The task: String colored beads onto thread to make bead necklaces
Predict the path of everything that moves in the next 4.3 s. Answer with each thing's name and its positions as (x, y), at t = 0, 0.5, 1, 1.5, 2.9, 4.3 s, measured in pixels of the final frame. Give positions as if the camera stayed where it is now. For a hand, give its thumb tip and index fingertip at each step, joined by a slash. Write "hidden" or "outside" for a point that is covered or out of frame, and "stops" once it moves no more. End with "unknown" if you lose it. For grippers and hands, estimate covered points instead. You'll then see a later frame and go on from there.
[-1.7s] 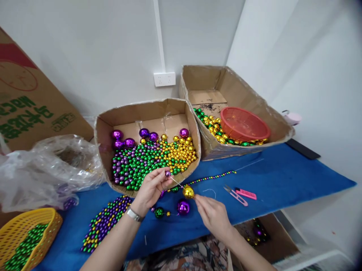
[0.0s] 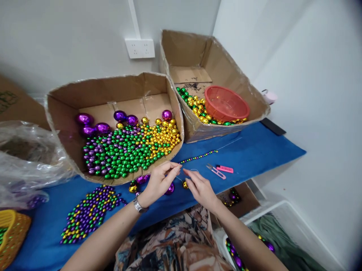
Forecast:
long beading needle: (180, 179) (195, 155) (238, 143) (239, 147) (197, 158) (191, 164)
large-bead necklace strand: (137, 193) (146, 195) (145, 193) (136, 194) (142, 182) (142, 182)
medium gold bead: (186, 184) (186, 180) (179, 184) (172, 187) (168, 186) (168, 186)
left hand: (179, 169)/(182, 169) (191, 182)/(196, 176) (183, 189)/(183, 185) (168, 188)/(173, 180) (160, 156)/(162, 147) (185, 104)/(186, 101)
right hand: (188, 180)/(182, 172) (199, 172)/(192, 171) (230, 158)/(225, 157) (229, 158)/(227, 156) (200, 173)/(195, 170) (197, 176)/(192, 172)

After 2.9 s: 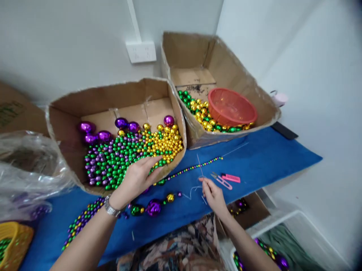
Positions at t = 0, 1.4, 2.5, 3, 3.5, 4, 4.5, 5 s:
long beading needle: (200, 166) (194, 172) (179, 180) (174, 180) (172, 182) (170, 187) (174, 185) (164, 180)
medium green bead: hidden hidden (162, 163) (156, 169) (155, 171) (153, 169) (158, 171) (148, 168)
left hand: (161, 168)/(162, 158) (187, 108)/(188, 105) (160, 161)/(163, 157) (155, 170)/(157, 161) (153, 170)/(155, 164) (151, 166)/(151, 163) (158, 172)/(155, 165) (151, 171)/(147, 161)
right hand: (204, 183)/(199, 179) (201, 186)/(195, 181) (194, 195)/(187, 190) (190, 194)/(183, 189) (188, 195)/(181, 190) (186, 200)/(180, 195) (186, 198)/(180, 194) (177, 193)/(171, 187)

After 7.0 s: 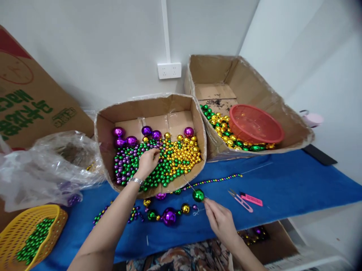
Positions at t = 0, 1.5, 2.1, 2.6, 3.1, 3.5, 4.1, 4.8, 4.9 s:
medium green bead: (198, 196) (201, 191) (202, 200) (204, 208) stops
large purple bead: (156, 135) (156, 135) (156, 135) (165, 146) (176, 161) (177, 167) (177, 169) (187, 181) (185, 181)
left hand: (159, 154)/(161, 152) (187, 173)/(188, 170) (206, 190)/(209, 191) (162, 138)/(162, 131) (172, 153)/(177, 155) (170, 159)/(176, 160) (171, 163)/(174, 164) (188, 185)/(183, 173) (187, 184)/(182, 173)
right hand: (207, 206)/(201, 201) (211, 202)/(205, 197) (209, 201)/(202, 194) (205, 202)/(198, 200) (202, 204)/(195, 198) (202, 207)/(196, 202) (200, 209)/(194, 206) (203, 206)/(196, 202) (203, 206)/(196, 203)

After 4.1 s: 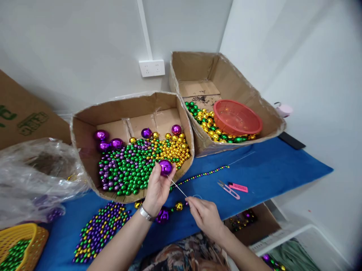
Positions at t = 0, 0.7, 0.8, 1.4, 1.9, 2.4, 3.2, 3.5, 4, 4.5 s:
long beading needle: (178, 187) (184, 189) (184, 189) (182, 176) (179, 177) (177, 176) (185, 178) (191, 176) (201, 172) (212, 169)
large purple bead: (165, 168) (175, 178) (174, 179) (190, 185) (187, 187) (187, 187) (194, 184) (206, 187) (209, 195) (209, 195)
small green bead: hidden hidden hidden hidden hidden (165, 160) (183, 175) hidden hidden hidden
left hand: (158, 162)/(162, 163) (176, 182)/(171, 170) (175, 182)/(171, 171) (162, 164)/(164, 158) (155, 157)/(159, 157) (164, 159)/(166, 157) (183, 175)/(183, 171) (202, 184)/(203, 181) (207, 180)/(210, 180) (216, 201)/(217, 190)
right hand: (191, 203)/(185, 201) (194, 200)/(187, 198) (194, 200)/(187, 198) (197, 197)/(194, 201) (196, 197)/(193, 201) (196, 197)/(192, 200) (204, 192)/(200, 191) (209, 192)/(205, 195) (211, 191)/(205, 183) (215, 187)/(209, 188)

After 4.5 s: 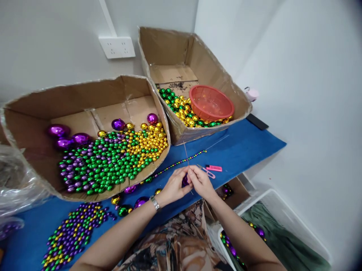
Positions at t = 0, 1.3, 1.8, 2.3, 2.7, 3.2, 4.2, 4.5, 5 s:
long beading needle: (187, 154) (246, 133) (191, 151) (180, 160) (173, 161) (174, 165) (172, 162) (169, 162) (161, 166)
large-bead necklace strand: (123, 211) (123, 211) (131, 213) stops
large purple bead: (186, 179) hidden (165, 187) stops
medium gold bead: hidden hidden hidden hidden (156, 148) (162, 156) (180, 169) (177, 170) (170, 172)
left hand: (192, 184)/(193, 174) (178, 188)/(175, 178) (159, 159)/(161, 159) (164, 139)/(163, 133) (157, 147)/(158, 141) (165, 161)/(162, 147) (106, 141)/(108, 139) (112, 143)/(114, 140) (126, 141)/(128, 139)
right hand: (189, 171)/(184, 173) (233, 152)/(227, 152) (196, 169)/(190, 167) (189, 174)/(183, 172) (186, 175)/(181, 173) (184, 174)/(180, 172) (187, 176)/(182, 174) (184, 176)/(180, 174) (178, 177)/(173, 177)

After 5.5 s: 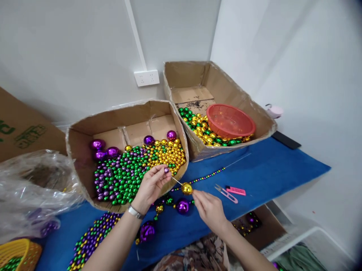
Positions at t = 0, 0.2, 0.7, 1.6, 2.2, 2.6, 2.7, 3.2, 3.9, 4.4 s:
long beading needle: (178, 181) (180, 181) (190, 176) (197, 177) (192, 176) (179, 183) (177, 185) hidden hidden hidden
medium gold bead: (187, 189) (188, 188) (202, 187) (209, 187) (203, 188) (191, 194) (190, 196) (188, 197) (188, 198) (190, 200)
small purple bead: (166, 170) (168, 170) (195, 180) (202, 181) (195, 180) (183, 187) (181, 188) (180, 191) (181, 193) (182, 194)
medium green bead: hidden hidden hidden hidden (182, 162) (166, 176) (165, 177) (170, 185) (170, 187) (172, 188)
left hand: (166, 169)/(167, 166) (168, 171)/(169, 168) (197, 149)/(198, 145) (233, 143)/(238, 141) (181, 163)/(182, 156) (164, 175)/(168, 171) (162, 176)/(167, 172) (172, 188)/(172, 178) (173, 189)/(172, 180) (175, 190)/(174, 181)
right hand: (196, 196)/(191, 195) (197, 196)/(192, 195) (209, 193)/(204, 196) (217, 192)/(212, 196) (210, 196)/(205, 197) (199, 201)/(193, 201) (198, 202)/(192, 201) (197, 203)/(193, 200) (199, 204)/(193, 201) (200, 205)/(195, 202)

